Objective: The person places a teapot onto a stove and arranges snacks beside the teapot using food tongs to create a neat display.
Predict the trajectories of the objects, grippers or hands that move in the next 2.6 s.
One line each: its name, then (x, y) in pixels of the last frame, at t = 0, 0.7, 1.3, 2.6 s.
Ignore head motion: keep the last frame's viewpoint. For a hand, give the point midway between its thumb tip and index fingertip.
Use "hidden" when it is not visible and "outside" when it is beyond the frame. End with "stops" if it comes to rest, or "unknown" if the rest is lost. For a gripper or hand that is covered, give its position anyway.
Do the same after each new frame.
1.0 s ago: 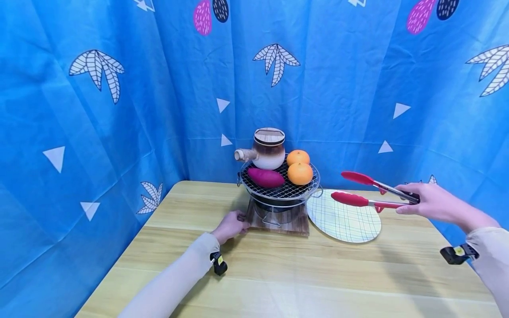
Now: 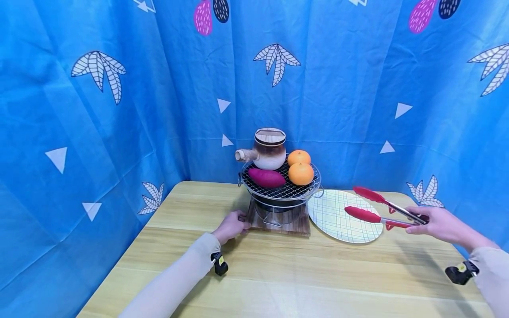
red-tipped metal food tongs: (385, 210) (388, 221) (384, 225) (382, 225)
right hand: (404, 220) (406, 229) (400, 233) (395, 236)

